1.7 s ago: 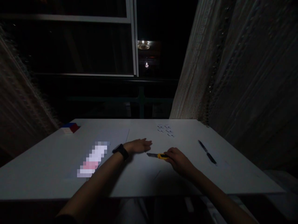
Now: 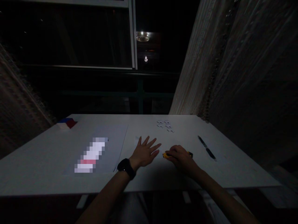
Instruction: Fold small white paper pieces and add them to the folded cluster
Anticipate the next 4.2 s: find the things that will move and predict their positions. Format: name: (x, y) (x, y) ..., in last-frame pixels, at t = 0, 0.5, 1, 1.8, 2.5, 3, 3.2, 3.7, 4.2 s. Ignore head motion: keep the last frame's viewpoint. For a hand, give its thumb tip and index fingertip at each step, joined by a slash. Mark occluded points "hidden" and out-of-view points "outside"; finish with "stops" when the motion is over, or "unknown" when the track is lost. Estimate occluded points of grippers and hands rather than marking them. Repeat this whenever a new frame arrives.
yellow utility knife: (174, 155) (174, 157) (175, 160) (175, 163) (172, 163) (171, 165) (170, 165) (165, 167) (188, 156)
right hand: (169, 158)/(166, 153) (168, 159)/(165, 154) (171, 160)/(169, 158) (170, 164)/(168, 161) (170, 164)/(168, 160) (168, 164)/(167, 162) (167, 165)/(166, 163) (165, 167)/(163, 166) (185, 157)/(184, 154)

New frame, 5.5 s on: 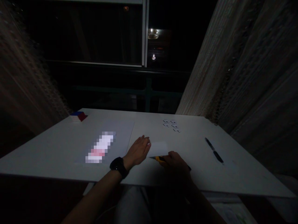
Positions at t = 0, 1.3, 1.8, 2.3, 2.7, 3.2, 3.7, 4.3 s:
yellow utility knife: (168, 162) (171, 162) (170, 163) (170, 164) (169, 165) (170, 166) (198, 157) (226, 146)
left hand: (151, 147)/(151, 144) (155, 148)/(157, 139) (155, 149)/(158, 140) unknown
right hand: (162, 161)/(164, 160) (165, 164)/(162, 160) (164, 164)/(162, 162) (165, 160)/(164, 162) (165, 161)/(165, 164) (165, 161)/(165, 166) unknown

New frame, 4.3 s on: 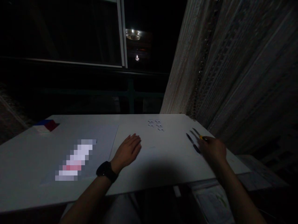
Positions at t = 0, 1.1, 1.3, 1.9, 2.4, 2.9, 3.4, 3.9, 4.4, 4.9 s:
yellow utility knife: (203, 139) (203, 146) (203, 146) (203, 146) (199, 141) (200, 137) (203, 138) (199, 137) (198, 138) (199, 148)
white paper triangle: (139, 148) (139, 148) (139, 148) (139, 148) (139, 148) (139, 148) (139, 148) (139, 148) (139, 148) (144, 143)
white paper strip: hidden (151, 152) (152, 153) (171, 136) (179, 135) (181, 137) (185, 138) (193, 146) (192, 146) (197, 152)
left hand: (141, 148)/(142, 141) (147, 158)/(150, 152) (147, 160)/(149, 152) (168, 143)/(167, 138) (177, 134)/(175, 136) (178, 136)/(177, 137) (182, 137)/(180, 138) (194, 142)/(190, 146) (186, 141)/(187, 145) (147, 139)/(144, 141)
right hand: (201, 139)/(203, 138) (157, 153)/(154, 153) (159, 153)/(157, 153) (180, 143)/(180, 144) (197, 143)/(200, 140) (200, 138)/(201, 135) (197, 141)/(199, 137) (195, 141)/(196, 137) (196, 140)/(198, 139) (170, 141)/(170, 143)

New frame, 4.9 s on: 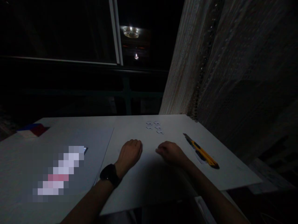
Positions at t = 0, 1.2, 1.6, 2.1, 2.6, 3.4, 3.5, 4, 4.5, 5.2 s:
white paper triangle: (135, 155) (143, 156) (144, 156) (146, 155) (142, 148) (154, 147) (154, 147) (148, 155) (144, 135) (143, 136)
left hand: (142, 143)/(140, 145) (134, 144)/(130, 152) (135, 144)/(129, 153) (135, 144)/(129, 153) (131, 141)/(126, 151) (137, 146)/(135, 153) (136, 145)/(134, 152) (143, 148)/(141, 153) (140, 136)/(135, 130) (143, 149)/(137, 129)
right hand: (168, 145)/(169, 147) (159, 146)/(162, 147) (162, 144)/(162, 144) (165, 140)/(165, 140) (154, 134)/(152, 138) (167, 129)/(166, 129) (168, 128)/(167, 129) (157, 133)/(156, 137) (149, 139)/(150, 143) (148, 140)/(148, 143)

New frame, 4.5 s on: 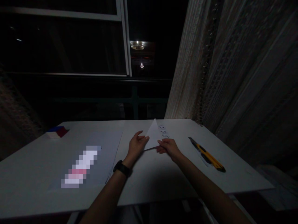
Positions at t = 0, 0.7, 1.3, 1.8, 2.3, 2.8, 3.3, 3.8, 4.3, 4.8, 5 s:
white paper triangle: (153, 137) (152, 137) (153, 139) (150, 141) (151, 140) (151, 141) (148, 143) (149, 150) (154, 153) (156, 152) (155, 150)
left hand: (149, 138)/(144, 132) (152, 149)/(147, 131) (157, 152)/(149, 134) (142, 135)/(146, 136) (142, 137)/(145, 139) (142, 137)/(144, 139) (144, 138)/(147, 140) (141, 136)/(152, 140) (152, 146)/(151, 139) (152, 146)/(152, 140) (151, 143)/(150, 138)
right hand: (157, 141)/(158, 145) (157, 141)/(157, 145) (158, 142)/(161, 146) (161, 139)/(165, 146) (163, 138)/(164, 134) (164, 140)/(163, 131) (167, 135)/(159, 137) (157, 143)/(162, 147) (162, 138)/(166, 141) (167, 134)/(167, 139) (160, 139)/(163, 145)

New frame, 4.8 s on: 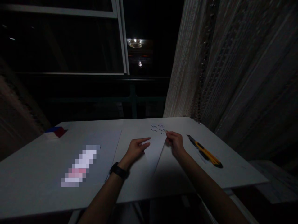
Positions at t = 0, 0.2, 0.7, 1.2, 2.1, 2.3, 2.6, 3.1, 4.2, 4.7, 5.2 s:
white paper triangle: (155, 151) (154, 148) (153, 164) (148, 156) (149, 155) (150, 153) (150, 149) (150, 154) (148, 151) (151, 140) (154, 142)
left hand: (150, 144)/(150, 139) (149, 142)/(149, 137) (150, 143)/(152, 147) (137, 133)/(140, 138) (136, 133)/(140, 137) (132, 132)/(138, 136) (145, 138)/(147, 143) (139, 136)/(140, 136) (146, 141)/(145, 136) (147, 141)/(147, 139) (147, 141)/(146, 136)
right hand: (165, 133)/(165, 137) (159, 137)/(161, 143) (152, 152)/(158, 155) (154, 150)/(159, 154) (152, 155)/(159, 158) (154, 152)/(161, 156) (154, 147)/(158, 154) (155, 148)/(152, 144) (152, 146)/(153, 151) (157, 138)/(153, 141) (155, 141)/(155, 140)

